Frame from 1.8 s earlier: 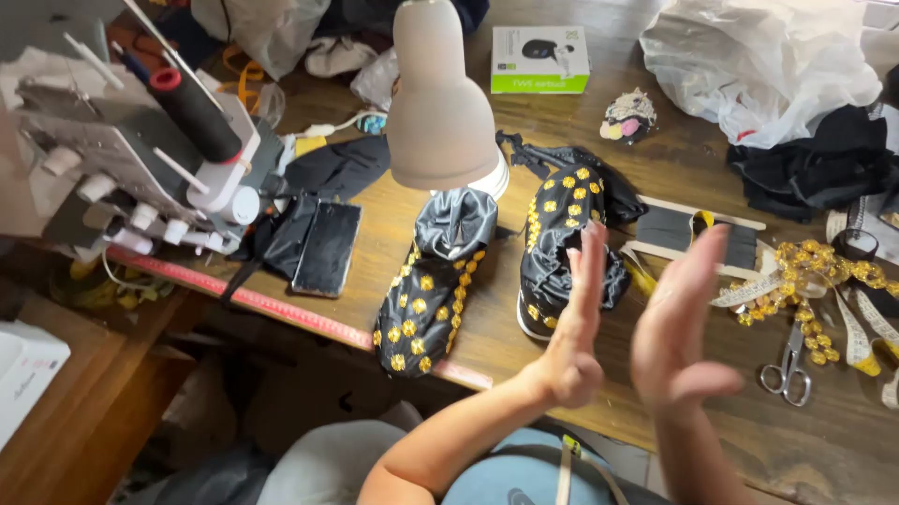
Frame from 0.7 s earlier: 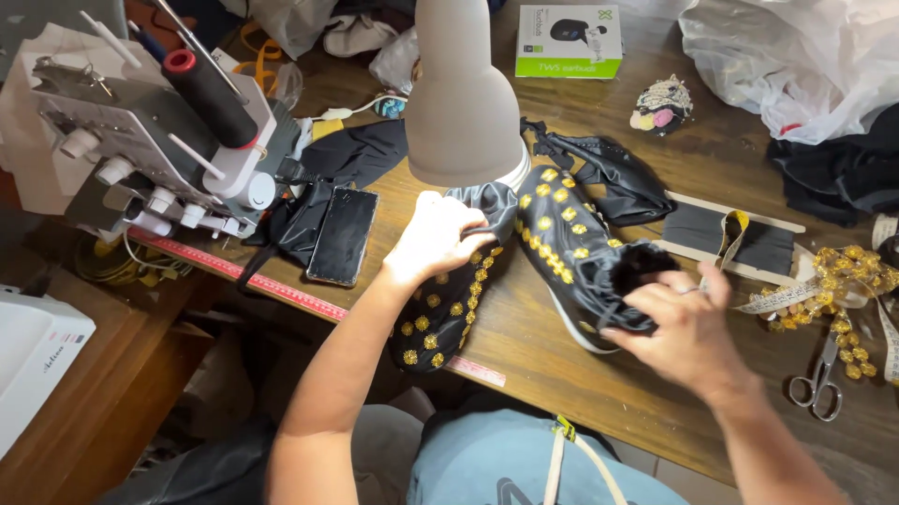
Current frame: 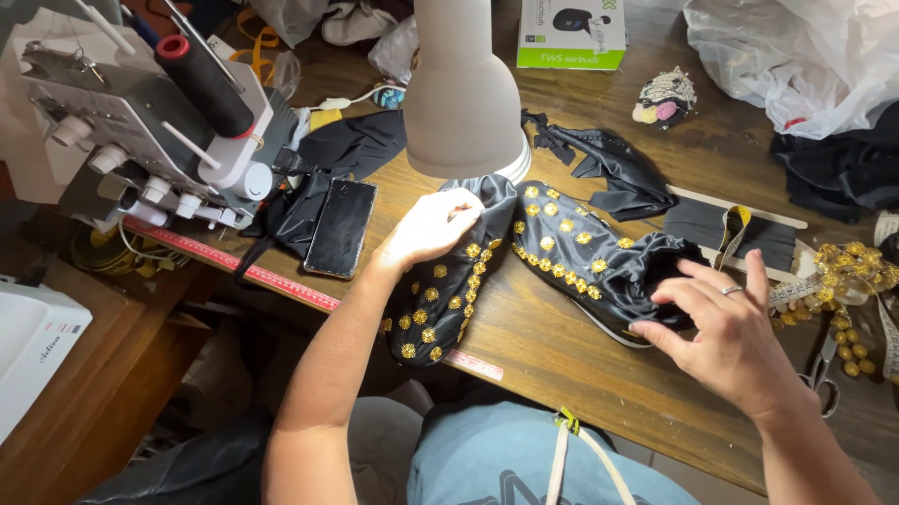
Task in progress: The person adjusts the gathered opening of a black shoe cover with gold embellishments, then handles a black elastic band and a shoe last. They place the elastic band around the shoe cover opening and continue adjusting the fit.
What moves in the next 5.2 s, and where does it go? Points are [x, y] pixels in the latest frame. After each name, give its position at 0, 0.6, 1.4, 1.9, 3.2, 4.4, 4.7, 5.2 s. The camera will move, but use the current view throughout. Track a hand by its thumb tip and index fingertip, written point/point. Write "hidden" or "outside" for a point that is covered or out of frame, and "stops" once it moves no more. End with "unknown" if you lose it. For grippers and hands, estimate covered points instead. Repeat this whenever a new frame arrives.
left hand: [474, 210]/[478, 220] [487, 225]/[482, 237] [472, 191]/[475, 217] [497, 232]/[487, 232] [462, 267]/[472, 275] [488, 216]/[494, 212] [482, 215]/[488, 209] [498, 229]/[495, 207]
right hand: [642, 330]/[660, 306] [504, 215]/[507, 203] [512, 187]/[511, 179] [520, 182]/[514, 170] [503, 253]/[501, 242] [532, 218]/[506, 212] [530, 197]/[523, 192] [516, 166]/[520, 170]

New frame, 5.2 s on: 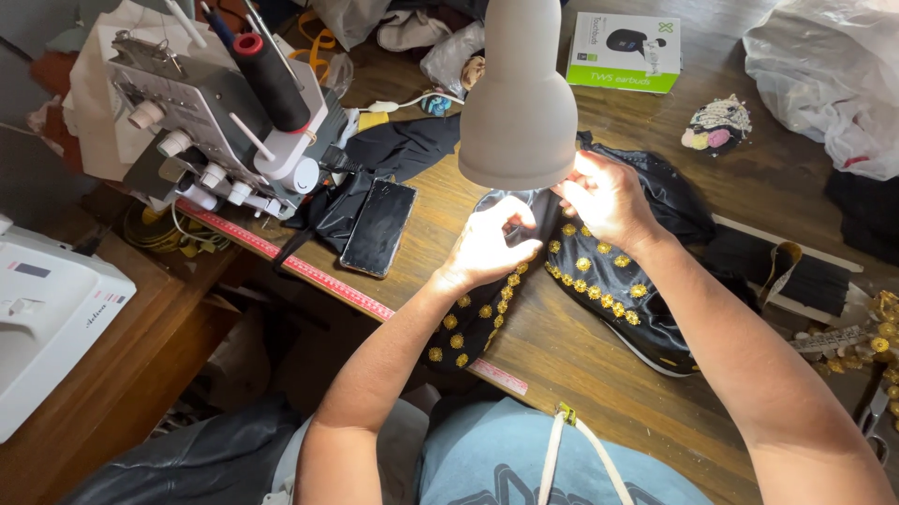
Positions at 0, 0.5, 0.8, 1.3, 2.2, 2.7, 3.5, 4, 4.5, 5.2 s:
shoe in black cover with gold studs: [487, 288] [481, 289] [475, 290] [499, 284] [519, 278] [521, 278] [511, 277] [506, 275] [504, 273] [512, 278]
left hand: [534, 244]/[533, 222] [539, 258]/[537, 212] [498, 259]/[488, 257] [493, 245]/[485, 225] [490, 205]/[489, 203] [500, 195]/[507, 183] [486, 195]/[497, 172] [471, 178]/[463, 156] [443, 184]/[453, 190] [503, 264]/[503, 207]
right hand: [559, 184]/[562, 188] [571, 198]/[553, 190] [523, 251]/[517, 238] [556, 238]/[562, 236] [572, 236]/[569, 240] [588, 216]/[581, 196] [586, 171]/[577, 182] [583, 169]/[583, 166] [585, 172]/[576, 179] [654, 224]/[627, 217]

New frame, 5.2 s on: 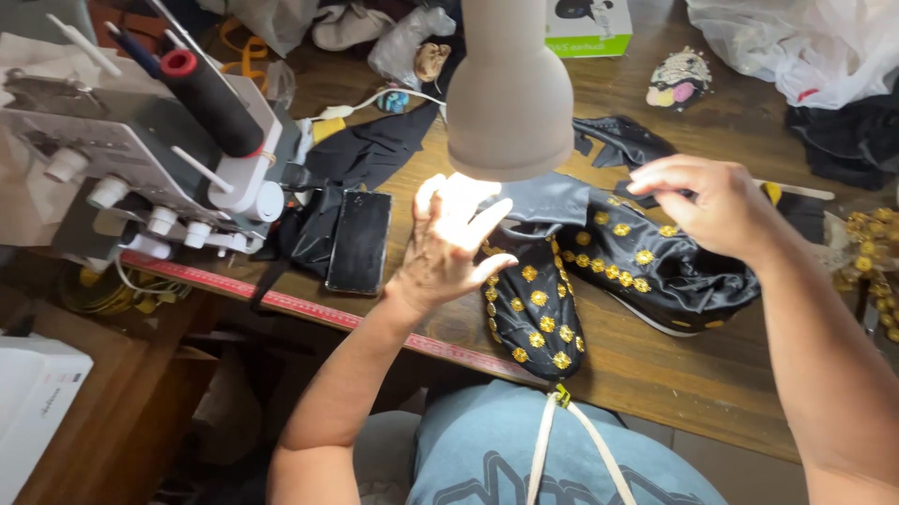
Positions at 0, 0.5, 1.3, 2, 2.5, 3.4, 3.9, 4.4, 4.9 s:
shoe in gathered black cover with gold studs: [653, 264] [660, 261] [674, 270] [678, 272] [671, 268] [662, 258] [683, 265] [700, 260] [709, 256]
left hand: [514, 262]/[505, 203] [549, 231]/[544, 225] [673, 270]/[663, 259] [671, 230]/[680, 236] [519, 230]/[507, 221] [581, 224]/[577, 200] [710, 216]/[708, 217] [647, 267]/[663, 200] [613, 303]/[627, 206]
right hand: [663, 193]/[634, 191] [708, 233]/[692, 231] [743, 277]/[741, 271] [813, 281]/[767, 268] [761, 294]/[758, 256] [711, 280]/[711, 274] [766, 273]/[760, 272] [791, 292]/[795, 272] [733, 291]/[796, 256]

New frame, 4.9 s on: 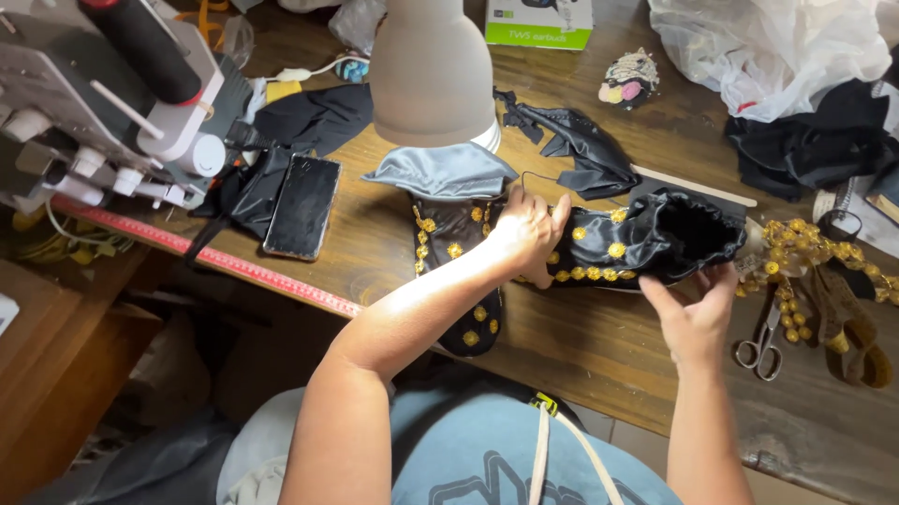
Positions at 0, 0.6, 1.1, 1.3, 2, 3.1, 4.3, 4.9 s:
shoe in black cover with gold studs: [457, 241] [457, 241] [457, 247] [456, 248] [460, 244] [462, 246] [456, 259] [460, 259]
left hand: [547, 287]/[566, 193] [573, 318]/[567, 290] [467, 195]/[455, 190] [412, 178]/[420, 150] [420, 148]/[427, 162] [436, 189]/[438, 178] [501, 191]/[485, 185] [507, 199]/[505, 160]
right hand: [648, 280]/[707, 250] [661, 223]/[665, 204] [515, 201]/[510, 179] [511, 179]/[506, 175] [537, 157]/[524, 164] [515, 192]/[514, 185] [522, 183]/[541, 167] [531, 160]/[535, 152]

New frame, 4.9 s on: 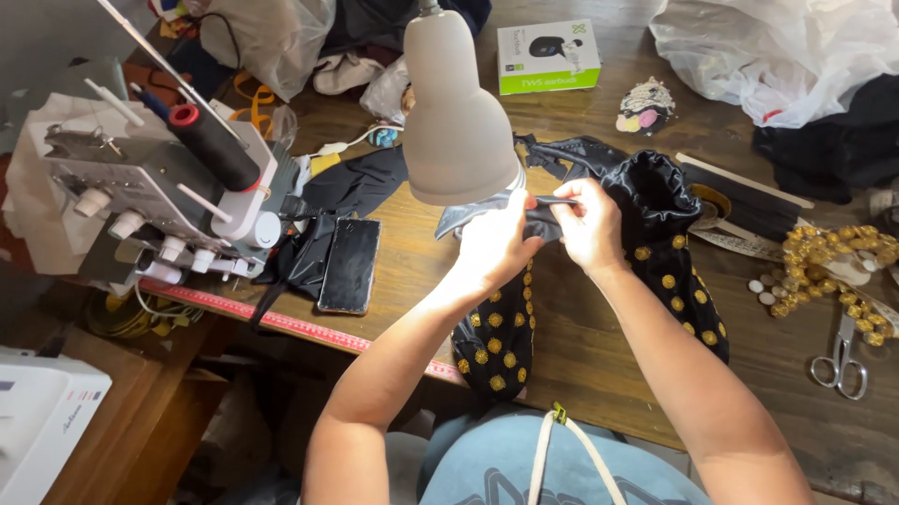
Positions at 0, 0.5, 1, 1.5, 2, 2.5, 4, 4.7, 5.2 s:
shoe in black cover with gold studs: [499, 302] [501, 292] [497, 288] [494, 291] [497, 287] [493, 288] [526, 284] [510, 300] [516, 283]
shoe in gathered black cover with gold studs: [664, 255] [664, 255] [664, 255] [664, 255] [664, 255] [664, 255] [665, 252] [684, 258] [762, 324]
left hand: [536, 241]/[530, 205] [547, 254]/[522, 217] [529, 269]/[530, 248] [519, 265]/[526, 256] [530, 242]/[536, 244] [535, 243]/[535, 227] [537, 245]/[555, 245] [511, 276]/[522, 271] [538, 288]/[555, 275]
right hand: [555, 201]/[558, 193] [566, 202]/[569, 196] [573, 238]/[585, 242] [558, 270]/[553, 239] [549, 203]/[558, 197] [542, 234]/[537, 226] [661, 324]/[732, 301] [657, 335]/[737, 323] [724, 413]/[821, 404]

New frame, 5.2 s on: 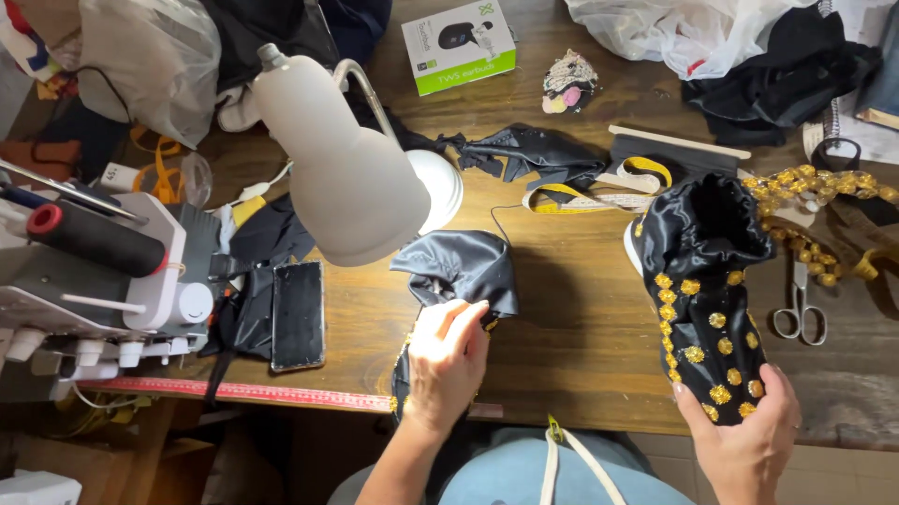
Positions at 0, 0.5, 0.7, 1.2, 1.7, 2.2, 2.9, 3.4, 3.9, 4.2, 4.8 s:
shoe in black cover with gold studs: [447, 320] [428, 328] [403, 325] [384, 327] stops
shoe in gathered black cover with gold studs: [705, 297] [683, 258] stops
yellow and white measuring tape: [611, 194] [611, 194] [611, 194] [594, 186] [588, 200] [596, 200] [550, 184] [518, 202] stops
card of black elastic band: [677, 160] [677, 160] [677, 160] [677, 160] [662, 166] [681, 134] [663, 128] stops
black satin fabric scrap: [541, 154] [541, 154] [541, 154] [541, 154] [541, 154] [541, 154] [482, 5] [486, 63] stops
long ragged black fabric strip: [428, 142] [428, 142] [428, 142] [428, 142] [428, 142] [428, 142] [428, 142] [438, 140] [462, 6] [535, 57] [411, 110]
left hand: [471, 319]/[484, 305] [530, 318]/[503, 297] [491, 297]/[460, 264] [542, 219]/[539, 179] [514, 229]/[507, 226] [549, 281]/[547, 270] [540, 271]/[539, 276] [539, 270]/[538, 275] [538, 302]/[533, 299] [510, 338]/[504, 329] [504, 335]/[495, 339]
right hand: [684, 393]/[770, 369] [584, 290]/[577, 274] [520, 225]/[521, 200] [644, 77]/[642, 102] [666, 181]/[681, 145] [665, 117]/[681, 83] outside [458, 151]/[462, 152] outside outside [403, 139]/[398, 84]

